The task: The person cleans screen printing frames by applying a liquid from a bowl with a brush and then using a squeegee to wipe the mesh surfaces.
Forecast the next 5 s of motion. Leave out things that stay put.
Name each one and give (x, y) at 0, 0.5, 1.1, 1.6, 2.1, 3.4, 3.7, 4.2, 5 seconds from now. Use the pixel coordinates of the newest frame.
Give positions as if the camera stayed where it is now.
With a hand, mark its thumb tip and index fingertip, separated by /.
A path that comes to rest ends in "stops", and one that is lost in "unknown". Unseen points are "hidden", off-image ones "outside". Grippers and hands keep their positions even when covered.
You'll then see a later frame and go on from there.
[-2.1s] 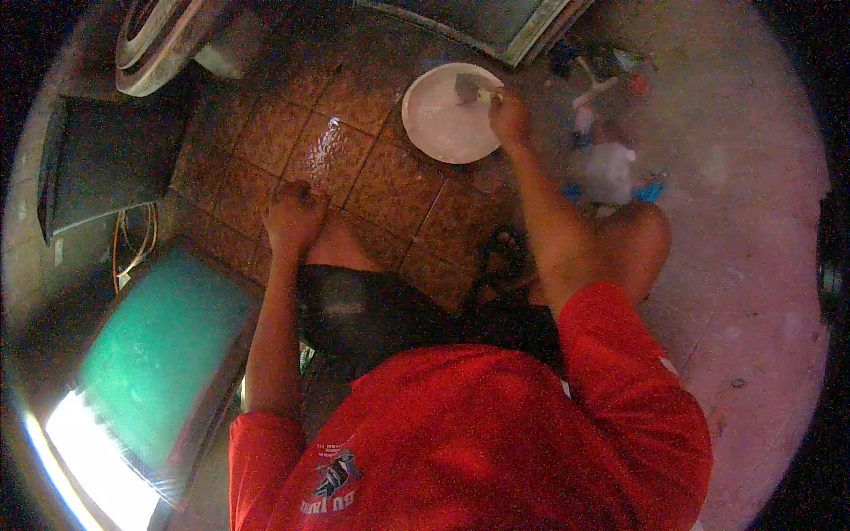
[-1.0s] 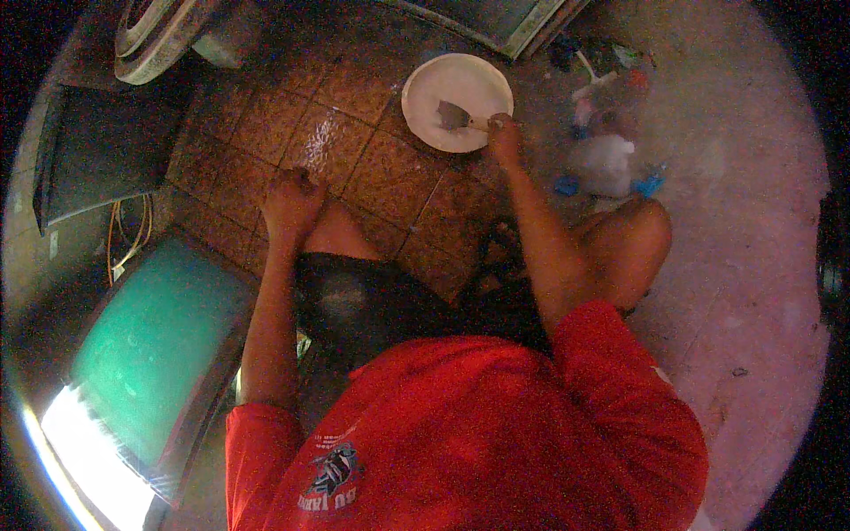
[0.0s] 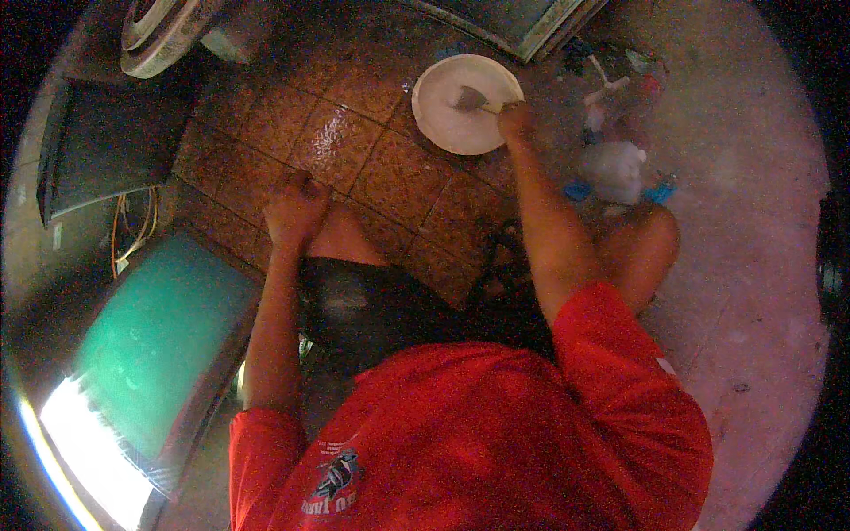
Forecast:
scraper with metal blade and pale handle: (482, 104) (473, 95) (507, 115) (456, 99) (480, 112) (476, 112) (481, 125) (509, 146) (509, 146)
crumpled blue rag: hidden hidden hidden hidden hidden hidden hidden (455, 56) (469, 42)
left hand: (322, 185)/(305, 175) (325, 182)/(309, 174) (335, 179)/(313, 172) (338, 178)/(315, 169) (337, 174)/(313, 166) (333, 178)/(312, 170) (332, 176)/(311, 167) (332, 219)/(307, 202) (327, 284)/(294, 261)
right hand: (506, 100)/(513, 104) (489, 114)/(492, 99) (536, 105)/(531, 98) (478, 108)/(480, 104) (514, 112)/(506, 98) (509, 123)/(506, 115) (515, 151)/(511, 133) (494, 62)/(499, 55) (498, 53)/(496, 52)

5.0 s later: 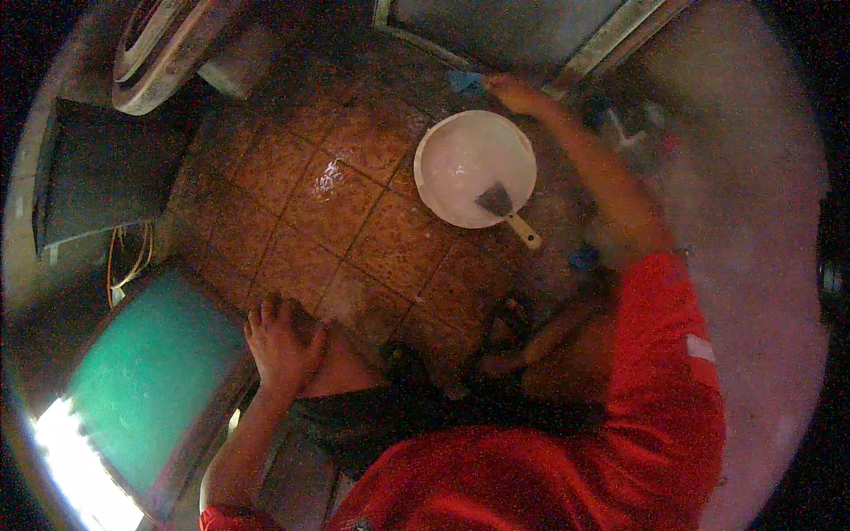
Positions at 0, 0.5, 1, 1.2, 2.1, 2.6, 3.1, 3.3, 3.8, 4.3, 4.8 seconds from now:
scraper with metal blade and pale handle: (509, 214) (509, 214) (509, 214) (509, 214) (509, 214) (509, 214) (527, 169) (537, 143) (569, 155) (540, 160) (556, 164)
crumpled blue rag: (466, 82) (581, 114) (609, 108) stops
left hand: (323, 323)/(290, 299) (309, 301)/(283, 282) (308, 301)/(279, 283) (313, 297)/(283, 279) (319, 277)/(293, 261) (326, 248)/(299, 235) (353, 217)/(324, 203) (364, 214)/(334, 195) (394, 223)/(368, 205) (379, 224)/(348, 214) (388, 210)/(361, 202)
right hand: (492, 90)/(490, 89) (594, 124)/(596, 124) (581, 181)/(584, 180) (581, 185)/(584, 182) (548, 167)/(551, 161) (546, 175)/(545, 161) (508, 185)/(507, 165) (514, 152)/(509, 137) (523, 149)/(521, 132) (521, 163)/(516, 144) (528, 161)/(530, 151)

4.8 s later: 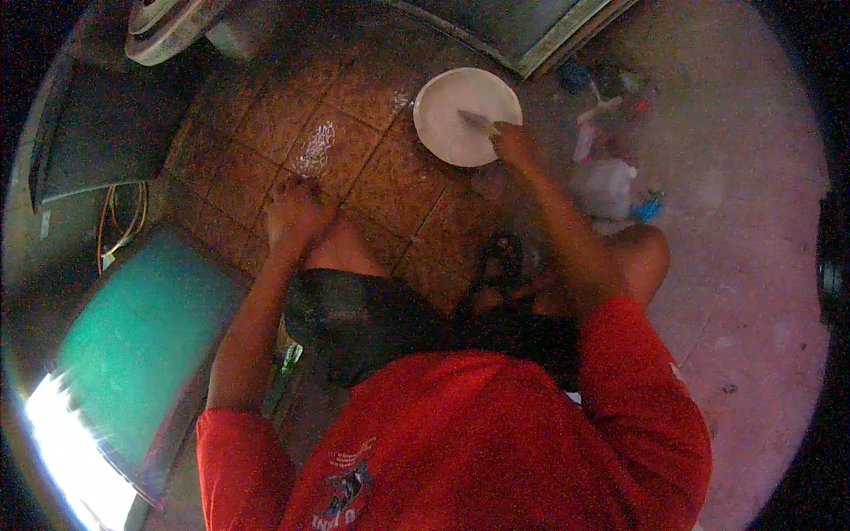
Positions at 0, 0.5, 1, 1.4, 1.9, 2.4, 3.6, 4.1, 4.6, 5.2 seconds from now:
scraper with metal blade and pale handle: (486, 125) (462, 135) (456, 130) (465, 122) (446, 133) (437, 144) (430, 148) (428, 136) (427, 135) (415, 131)
left hand: (333, 199)/(309, 193) (328, 193)/(306, 187) (330, 191)/(305, 188) (325, 191)/(299, 191) (329, 189)/(302, 189) (325, 193)/(299, 191) (320, 198)/(299, 195) stops
right hand: (487, 137)/(490, 126) (473, 126)/(486, 124) (465, 114)/(481, 119) (490, 123)/(498, 116) (477, 136)/(485, 130) (474, 142)/(480, 141) (460, 154)/(469, 154) (459, 148)/(468, 148) (457, 147)/(462, 144) (446, 143)/(454, 139)

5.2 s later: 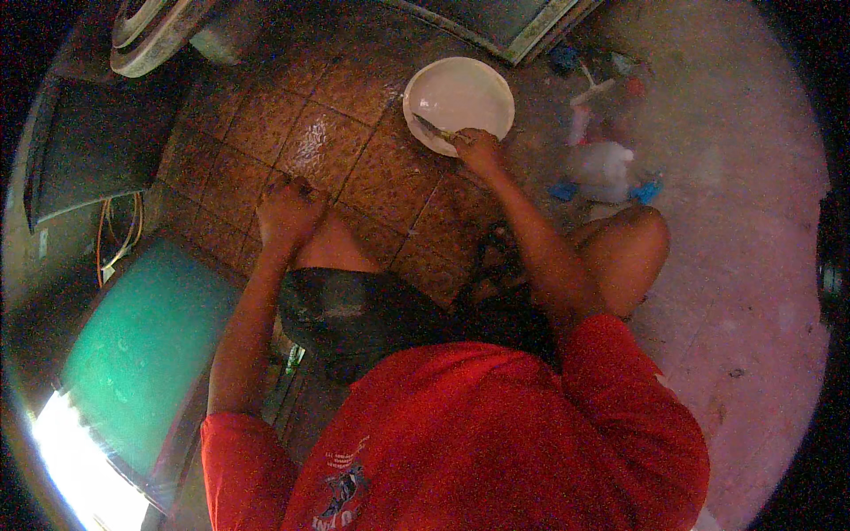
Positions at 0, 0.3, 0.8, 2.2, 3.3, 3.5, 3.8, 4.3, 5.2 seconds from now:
scraper with metal blade and pale handle: (441, 133) (446, 123) (487, 104) (502, 94) (455, 98) (472, 81) (519, 85) (476, 142) (502, 91)
left hand: (323, 193)/(303, 189) (321, 190)/(305, 185) (321, 187)/(298, 183) (332, 196)/(307, 188) (366, 184)/(335, 181) (371, 191)/(342, 192) (357, 189)/(338, 185) (362, 179)/(331, 179) (350, 183)/(325, 181)
right hand: (455, 137)/(462, 132) (456, 129)/(462, 126) (488, 111)/(495, 107) (516, 88)/(523, 97) (470, 77)/(482, 76) (489, 64)/(502, 65) (531, 79)/(537, 76) (491, 140)/(497, 133) (520, 89)/(522, 81)

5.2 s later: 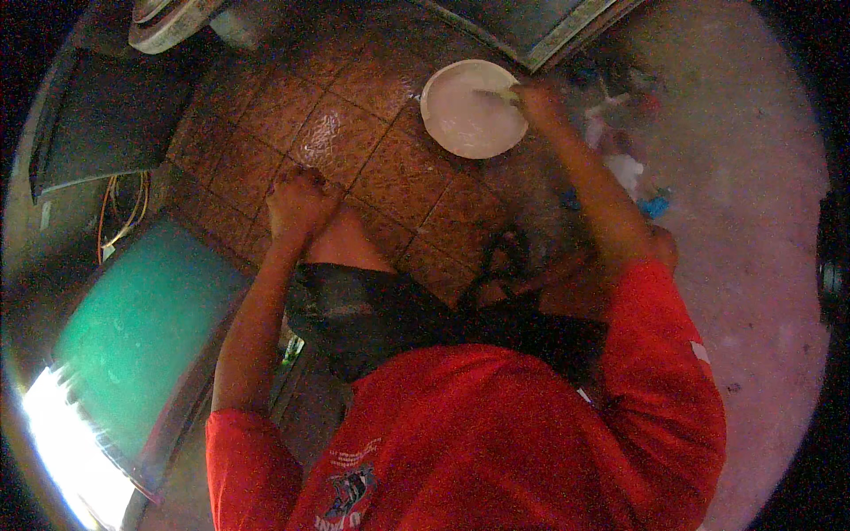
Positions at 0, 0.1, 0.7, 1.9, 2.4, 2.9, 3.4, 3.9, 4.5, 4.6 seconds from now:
scraper with metal blade and pale handle: (502, 96) (501, 121) (498, 110) hidden hidden hidden (688, 145) stops
left hand: (340, 185)/(316, 182) (337, 182)/(315, 179) (344, 183)/(315, 179) (291, 180)/(267, 177) (312, 189)/(288, 184) (368, 198)/(332, 180) (446, 229)/(416, 201) (299, 232)/(279, 239) (254, 329)/(239, 337) (264, 337)/(245, 345)
right hand: (515, 94)/(518, 86) (513, 125)/(512, 117) (510, 122)/(507, 110) (583, 182)/(573, 174) (592, 221)/(581, 214) (615, 234)/(602, 228) (666, 216)/(649, 205) (631, 169)/(620, 154) (453, 192)/(446, 182) (462, 195)/(454, 185)

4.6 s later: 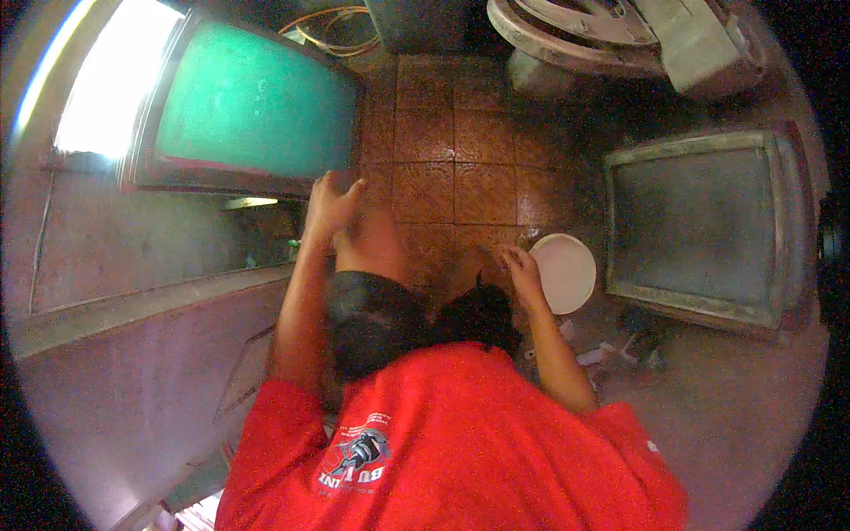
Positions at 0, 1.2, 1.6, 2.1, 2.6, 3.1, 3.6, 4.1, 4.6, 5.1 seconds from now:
screen printing frame with green mesh: (252, 109) (252, 109) (252, 109) (314, 115) (307, 126) (328, 114) (388, 98) (492, 138) (501, 149) (513, 165)
left hand: (358, 182)/(335, 174) (459, 278)/(429, 251) (480, 90)/(406, 74) (253, 84)/(190, 94) (216, 98)/(162, 114) (262, 61)/(214, 71) (402, 31)/(384, 6) (471, 70)/(445, 84) (434, 88)/(414, 101) (429, 123)/(405, 123)
right hand: (505, 258)/(507, 252) (612, 271)/(612, 263) (571, 294)/(569, 285) (595, 396)/(595, 394) (582, 410)/(580, 409) (592, 382)/(592, 378) (593, 355)/(592, 353) (587, 333)/(590, 330) (602, 318)/(605, 314) (607, 337)/(611, 335)

